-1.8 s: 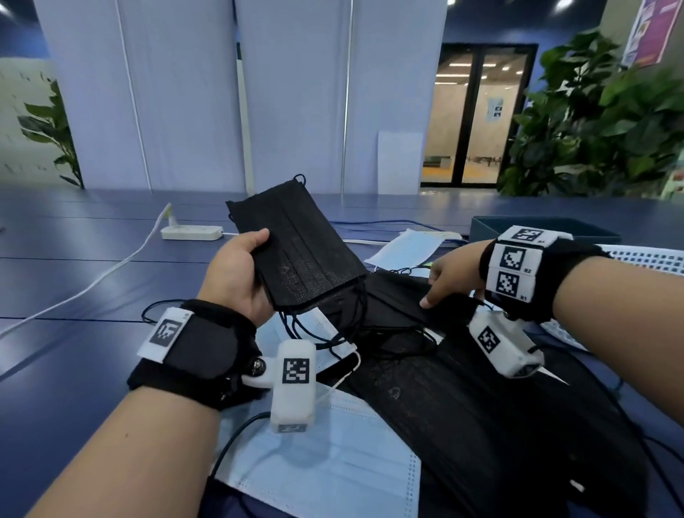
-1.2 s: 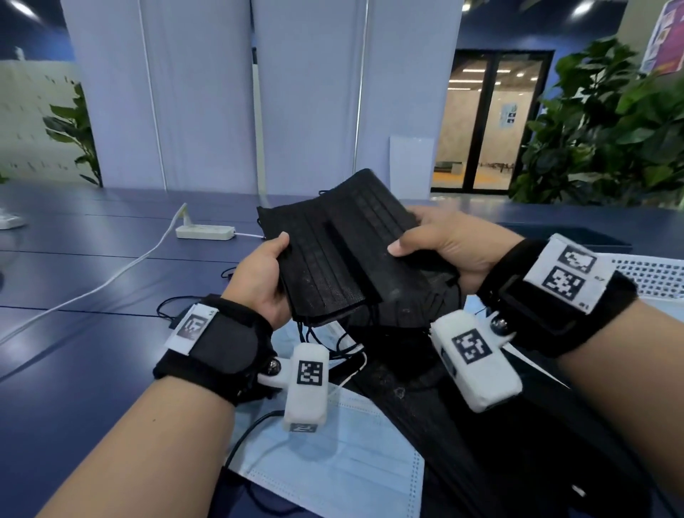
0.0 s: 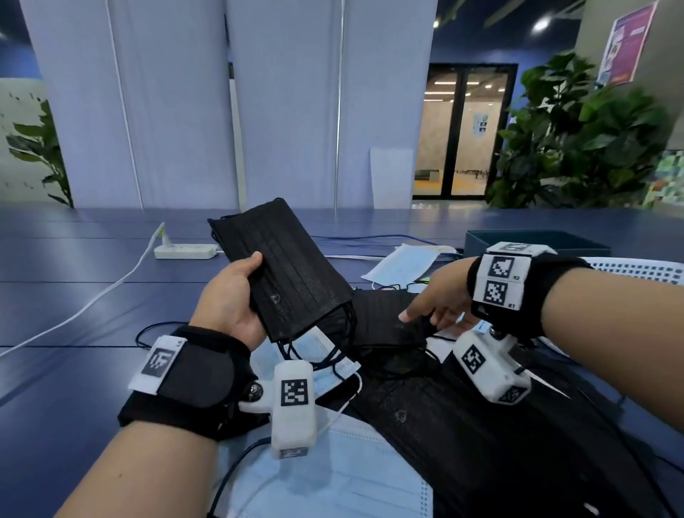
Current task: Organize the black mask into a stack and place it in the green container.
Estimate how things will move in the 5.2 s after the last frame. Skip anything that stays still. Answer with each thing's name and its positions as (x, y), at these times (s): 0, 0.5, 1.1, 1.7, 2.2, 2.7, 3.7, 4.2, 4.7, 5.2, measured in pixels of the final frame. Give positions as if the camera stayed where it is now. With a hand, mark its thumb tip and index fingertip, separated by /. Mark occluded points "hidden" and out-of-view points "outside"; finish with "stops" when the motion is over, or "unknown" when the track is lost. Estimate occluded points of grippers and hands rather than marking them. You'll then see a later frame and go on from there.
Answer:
stack of black masks: (283, 267) (287, 271) (295, 283) (296, 276) (297, 278) (303, 281) (331, 265) (362, 296) (481, 170) (569, 152)
black mask: (383, 317) (379, 312) (353, 214) hidden hidden hidden hidden hidden hidden hidden
left hand: (264, 253)/(284, 250) (270, 255)/(292, 254) (265, 248)/(301, 251) (284, 260)/(301, 257) (288, 263)/(302, 259) (296, 269)/(305, 263) (338, 275)/(341, 248) (369, 329)/(380, 300) (420, 210)/(424, 215) (513, 173)/(515, 163)
right hand: (400, 321)/(425, 319) (394, 318)/(415, 315) (370, 218)/(363, 218) (418, 299)/(438, 300) (428, 316)/(449, 312) (428, 316)/(441, 310) (353, 244)/(347, 241) (348, 264)/(326, 155) (517, 94)/(515, 104) (616, 148)/(622, 144)

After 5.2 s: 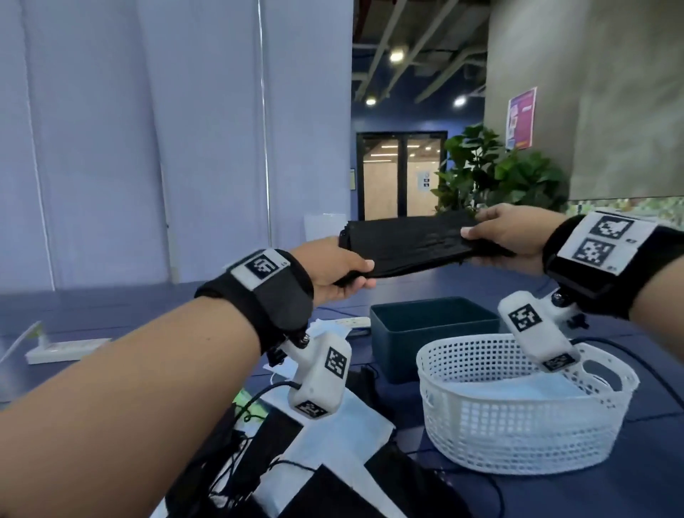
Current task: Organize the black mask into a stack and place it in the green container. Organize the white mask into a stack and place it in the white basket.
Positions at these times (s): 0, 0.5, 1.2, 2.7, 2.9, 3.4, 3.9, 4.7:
stack of black masks: (415, 244) (430, 303) (425, 324) hidden hidden hidden hidden hidden
stack of pale blue masks: (337, 443) (337, 443) (337, 443) (350, 423) (346, 422) (176, 296) (68, 334) (75, 378)
stack of black masks: hidden hidden hidden outside outside (433, 480) hidden hidden
left hand: (369, 265)/(370, 254) (397, 305)/(388, 288) (395, 307)/(382, 316) (334, 470)/(307, 446) (317, 452)/(300, 445) (171, 306)/(175, 270) (48, 345)/(54, 312) (56, 396)/(69, 365)
right hand: (461, 236)/(464, 233) (482, 301)/(467, 306) (477, 272)/(464, 272) outside outside (420, 452)/(423, 439) outside outside

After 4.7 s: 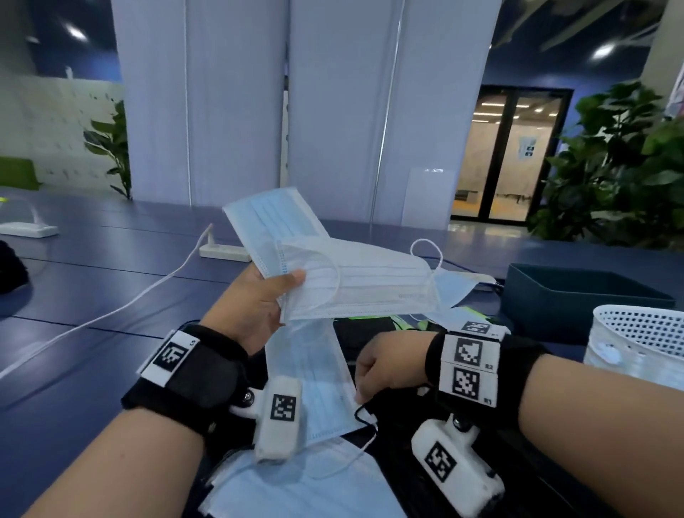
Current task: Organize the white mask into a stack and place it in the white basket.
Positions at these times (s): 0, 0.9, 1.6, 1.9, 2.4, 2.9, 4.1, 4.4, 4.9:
stack of pale blue masks: (315, 262) (270, 257) (294, 266) (316, 248) (336, 256) (316, 235) (302, 233) (274, 221) (252, 267)
pale blue mask: (315, 379) (394, 288) (373, 317) (411, 256) (433, 263) (402, 294) hidden hidden hidden
left hand: (304, 272)/(314, 251) (252, 252)/(257, 240) (314, 280)/(325, 270) (320, 240)/(335, 234) (359, 255)/(359, 248) (317, 242)/(333, 245) (309, 244)/(313, 230) (284, 231)/(298, 225) (253, 272)/(264, 265)
right hand: (352, 395)/(361, 388) (413, 294)/(416, 290) (401, 301)/(383, 304) (434, 251)/(431, 262) (451, 251)/(442, 250) (420, 279)/(425, 283) (433, 336)/(438, 338) (423, 320)/(419, 323) (324, 489)/(351, 433)

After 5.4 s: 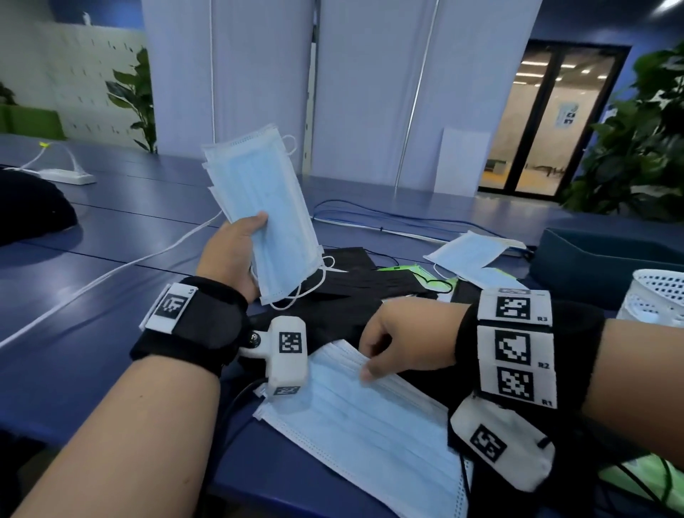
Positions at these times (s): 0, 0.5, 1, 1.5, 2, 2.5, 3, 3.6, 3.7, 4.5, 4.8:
stack of pale blue masks: (265, 214) (254, 207) (265, 166) (358, 218) (393, 259) (404, 256) (414, 264) (454, 192) (447, 177) outside outside
pale blue mask: (366, 427) (364, 433) (404, 283) (437, 211) hidden hidden hidden hidden hidden hidden hidden
left hand: (270, 212)/(274, 210) (259, 210)/(268, 211) (264, 166)/(276, 164) (360, 201)/(375, 208) (427, 235)/(415, 213) (406, 258)/(419, 235) (413, 286)/(427, 269) (403, 230)/(405, 216) (402, 219)/(398, 195) (681, 208)/(669, 217) outside/(671, 248)
right hand: (352, 372)/(370, 374) (355, 407)/(377, 371) (409, 278)/(398, 265) (452, 194)/(434, 189) (411, 235)/(412, 207) (438, 200)/(465, 107) (435, 203)/(408, 169) (522, 151)/(514, 149) (520, 155)/(510, 152) outside outside

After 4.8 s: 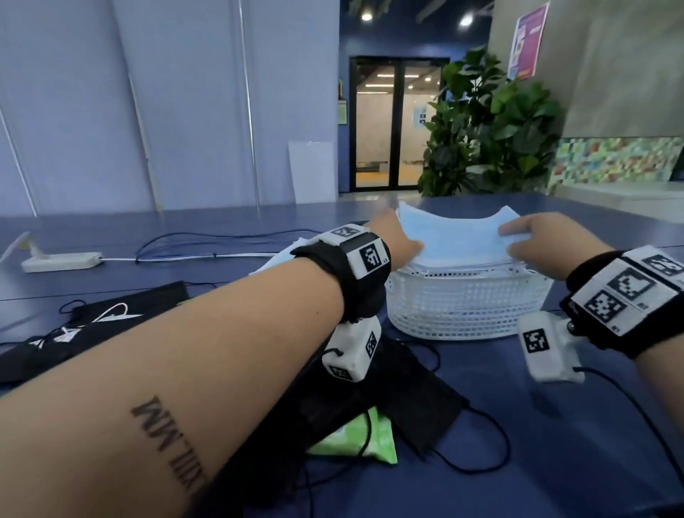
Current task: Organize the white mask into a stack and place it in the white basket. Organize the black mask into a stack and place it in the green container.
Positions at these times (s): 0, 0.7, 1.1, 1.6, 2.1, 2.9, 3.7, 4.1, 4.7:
stack of pale blue masks: (457, 237) (467, 296) (467, 296) hidden hidden hidden hidden hidden hidden
stack of black masks: (411, 393) (411, 393) (411, 393) (374, 370) (379, 344) (166, 282) (216, 275) (204, 278) (220, 230)
black mask: hidden hidden (251, 365) (251, 365) (251, 382) (119, 303) hidden hidden hidden
black mask: hidden hidden hidden hidden hidden hidden (164, 371) (170, 371) (145, 248)
left hand: (422, 240)/(397, 225) (452, 294)/(437, 274) (341, 256)/(338, 258) (226, 350)/(205, 360) (252, 350)/(231, 341) (120, 249)/(167, 255) (157, 319)/(154, 339) (160, 367)/(133, 357) (132, 259)/(149, 237)
right hand: (518, 246)/(497, 231) (512, 264)/(499, 272) (442, 220)/(433, 225) (344, 356)/(376, 333) (361, 317)/(372, 315) (184, 229)/(178, 227) (225, 240)/(217, 244) (215, 246)/(207, 249) (240, 192)/(224, 192)

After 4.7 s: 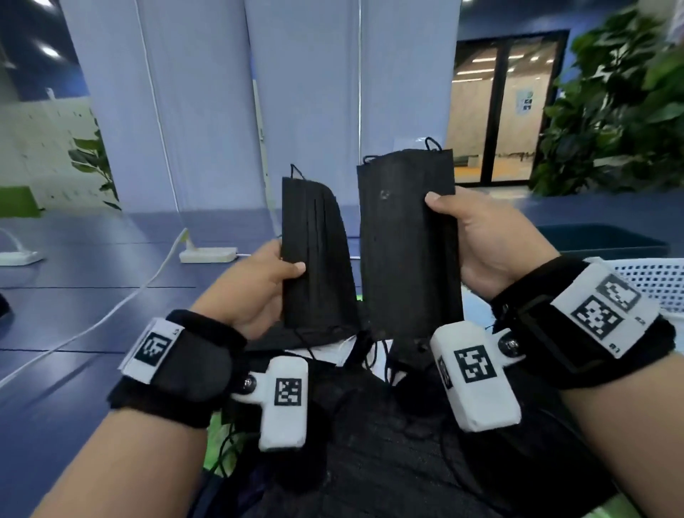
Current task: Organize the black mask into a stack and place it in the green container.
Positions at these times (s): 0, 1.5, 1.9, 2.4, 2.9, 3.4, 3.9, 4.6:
stack of black masks: (409, 244) (391, 232) (396, 244) (373, 239) (361, 243) (371, 298) (455, 209) (596, 167)
black mask: hidden (312, 326) (323, 316) (312, 254) hidden hidden hidden hidden
left hand: (305, 267)/(323, 246) (319, 308)/(320, 303) (306, 306)/(298, 295) (314, 236)/(333, 207) (355, 263)/(371, 237) (377, 317)/(389, 294) (403, 283)/(419, 277) (537, 186)/(529, 179)
right hand: (424, 199)/(399, 199) (403, 224)/(389, 217) (403, 234)/(387, 227) (382, 224)/(362, 217) (377, 230)/(378, 216) (363, 242)/(387, 163) (491, 115)/(480, 110) (662, 154)/(647, 155)

